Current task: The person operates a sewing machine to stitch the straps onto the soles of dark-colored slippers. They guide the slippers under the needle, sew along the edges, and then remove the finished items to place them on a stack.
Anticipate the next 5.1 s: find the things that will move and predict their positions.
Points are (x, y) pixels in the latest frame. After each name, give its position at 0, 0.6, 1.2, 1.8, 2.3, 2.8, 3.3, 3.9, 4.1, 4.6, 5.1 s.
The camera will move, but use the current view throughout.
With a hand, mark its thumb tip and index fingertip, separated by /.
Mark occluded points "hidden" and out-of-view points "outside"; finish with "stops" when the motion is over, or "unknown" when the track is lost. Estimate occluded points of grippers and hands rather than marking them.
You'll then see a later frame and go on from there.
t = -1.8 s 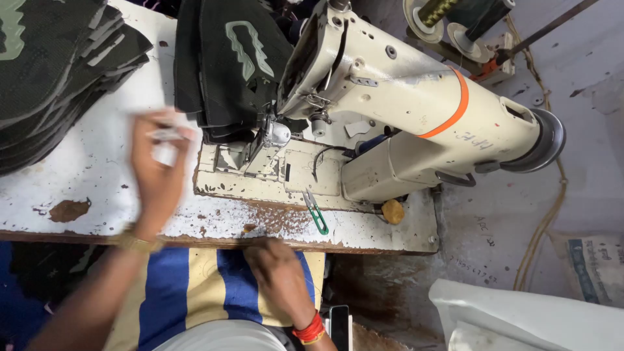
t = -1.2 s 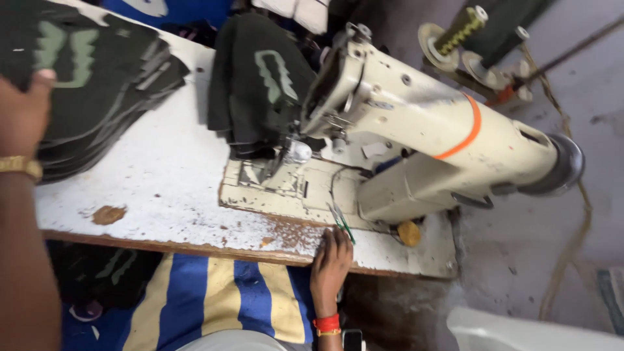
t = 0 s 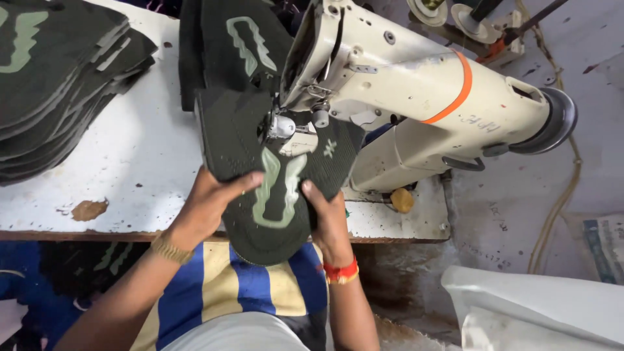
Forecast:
dark shoe upper with green trim: (280, 187) (280, 138) (276, 138) (273, 131) (276, 128) (277, 125) (268, 130) (268, 118) (271, 115) (272, 112) (270, 103)
left hand: (258, 180)/(258, 158) (260, 127)/(261, 119) (258, 125)/(256, 115) (255, 117)/(251, 105) (256, 121)/(249, 111) (254, 120)/(240, 107) (251, 108)/(246, 86) (249, 115)/(223, 92) (251, 110)/(215, 86) (255, 103)/(242, 77) (255, 111)/(219, 84)
right hand: (303, 186)/(303, 169) (302, 139)/(299, 132) (299, 136)/(298, 129) (300, 119)/(305, 118) (306, 117)/(310, 110) (307, 131)/(302, 124) (292, 148)/(294, 131) (302, 125)/(293, 116) (302, 125)/(294, 114) (297, 135)/(297, 120) (304, 117)/(299, 113)

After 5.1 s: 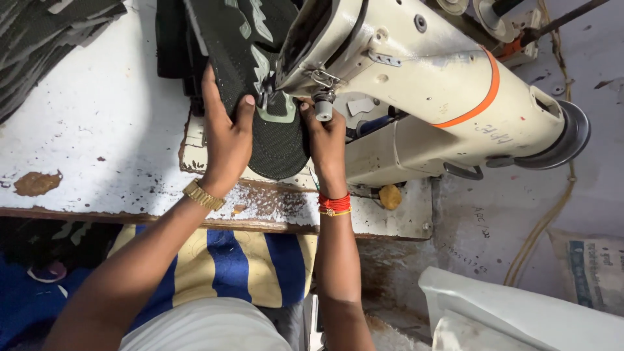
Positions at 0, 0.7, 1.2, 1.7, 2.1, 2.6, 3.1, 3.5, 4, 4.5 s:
dark shoe upper with green trim: (273, 90) (291, 108) (297, 118) (286, 116) (283, 118) (282, 124) (277, 133) stops
sewing machine handwheel: (566, 137) (566, 137) (566, 137) (566, 137) (566, 137) (566, 137) (566, 137) (566, 137) (558, 130) (551, 130)
left hand: (252, 96)/(211, 59) (268, 78)/(275, 39) (277, 56)/(277, 34) (256, 133)/(259, 125) (254, 116)/(247, 102) (255, 103)/(248, 79) (250, 89)/(261, 84) (250, 102)/(231, 43) (261, 112)/(260, 86) (259, 112)/(265, 85)
right hand: (305, 106)/(300, 100) (300, 139)/(301, 121) (272, 173)/(276, 144) (281, 137)/(282, 115) (283, 132)/(282, 110) (283, 128)/(282, 105) (287, 127)/(305, 95) (401, 161)/(418, 140) (587, 105)/(583, 96) (571, 97)/(564, 102)

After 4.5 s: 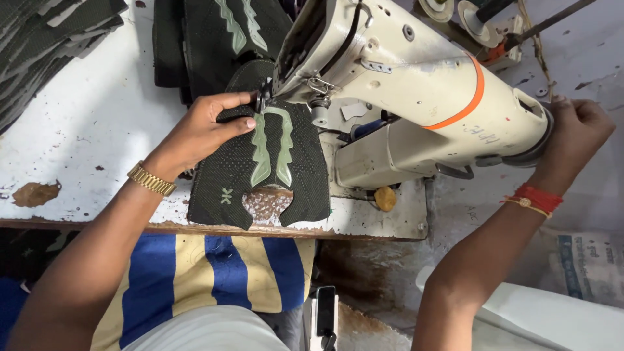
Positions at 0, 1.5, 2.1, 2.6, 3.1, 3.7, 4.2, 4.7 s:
dark shoe upper with green trim: (272, 146) (254, 145) (264, 139) (253, 134) (257, 128) (259, 118) (258, 111) (262, 96)
sewing machine handwheel: (539, 137) (557, 142) stops
left hand: (256, 125)/(261, 98) (241, 114)/(242, 64) (242, 111)/(223, 63) (253, 100)/(270, 54) (242, 94)/(243, 49) (262, 86)/(268, 37) (260, 83)/(268, 36) (252, 65)/(251, 18)
right hand: (558, 104)/(551, 109) (256, 157)/(266, 126) (283, 140)/(272, 115) (238, 164)/(270, 123) (275, 168)/(272, 115) (268, 164)/(275, 116) (267, 159)/(277, 111) (278, 146)/(279, 100)

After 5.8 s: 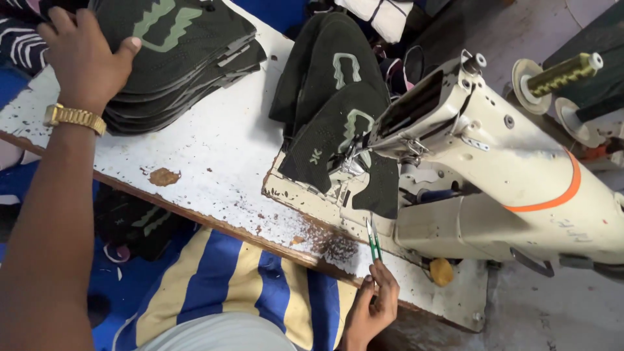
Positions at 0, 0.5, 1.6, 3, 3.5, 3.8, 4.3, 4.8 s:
dark shoe upper with green trim: (353, 137) (353, 137) (353, 137) (353, 137) (353, 137) (353, 137) (375, 101) (375, 79)
dark shoe upper with green trim: (164, 26) (203, 43) (352, 183) (359, 163) (360, 161) stops
green thread snips: (373, 241) (373, 241) hidden hidden hidden hidden (410, 204) hidden
left hand: (131, 48)/(82, 20) (179, 96)/(153, 51) (342, 162)/(347, 149) (350, 141)/(346, 119) (346, 137)/(339, 115) (305, 103)/(304, 100) (347, 97)/(351, 101) (357, 72)/(368, 68)
right hand: (372, 277)/(373, 265) (314, 264)/(317, 243) (376, 184)/(375, 176) (392, 156)/(387, 160) (378, 227)/(389, 219) (381, 220)/(384, 222) (397, 206)/(410, 200) (417, 148)/(408, 137)

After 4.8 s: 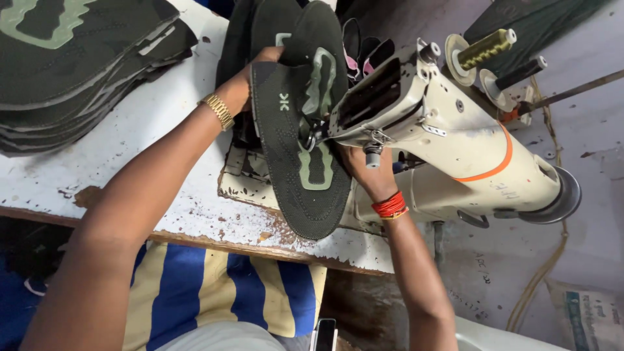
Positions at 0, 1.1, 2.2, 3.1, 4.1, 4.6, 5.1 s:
dark shoe upper with green trim: (320, 80) (337, 92) stops
dark shoe upper with green trim: (315, 159) (315, 159) (306, 160) (312, 154) (315, 142) (323, 160) (324, 156)
left hand: (299, 68)/(309, 63) (274, 161)/(241, 120) (291, 150)/(291, 121) (297, 140)/(300, 112) (301, 125)/(308, 99) (308, 123)/(295, 116) (258, 160)/(270, 146)
right hand: (368, 140)/(358, 131) (351, 200)/(361, 182) (320, 175)/(328, 159) (325, 171)/(329, 156) (331, 163)/(332, 150) (320, 192)/(324, 174) (335, 184)/(343, 167)

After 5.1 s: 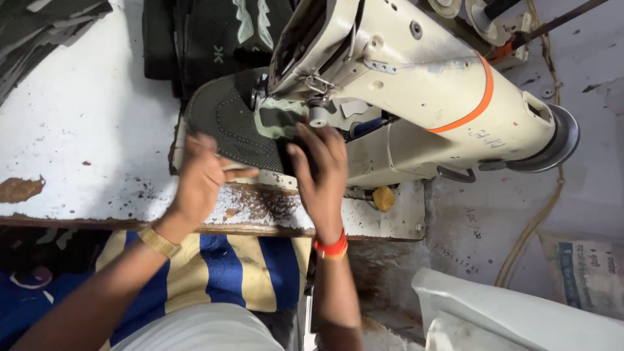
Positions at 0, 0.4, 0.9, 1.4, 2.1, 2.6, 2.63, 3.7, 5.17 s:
dark shoe upper with green trim: (283, 117) (277, 121) (277, 126) (274, 142) (266, 145) (267, 141) (268, 139) (265, 133) (268, 111)
left hand: (202, 130)/(220, 112) (242, 123)/(238, 114) (243, 99)/(242, 83) (256, 93)/(267, 84) (243, 120)/(250, 76) (242, 118)/(242, 72) (242, 117)/(241, 71) (252, 103)/(267, 61) (251, 85)/(256, 42)
right hand: (300, 149)/(307, 128) (269, 143)/(271, 117) (260, 144)/(271, 114) (282, 141)/(290, 116) (295, 161)/(311, 126) (310, 148)/(307, 126) (311, 146)/(307, 124) (303, 155)/(305, 134) (312, 127)/(316, 106)

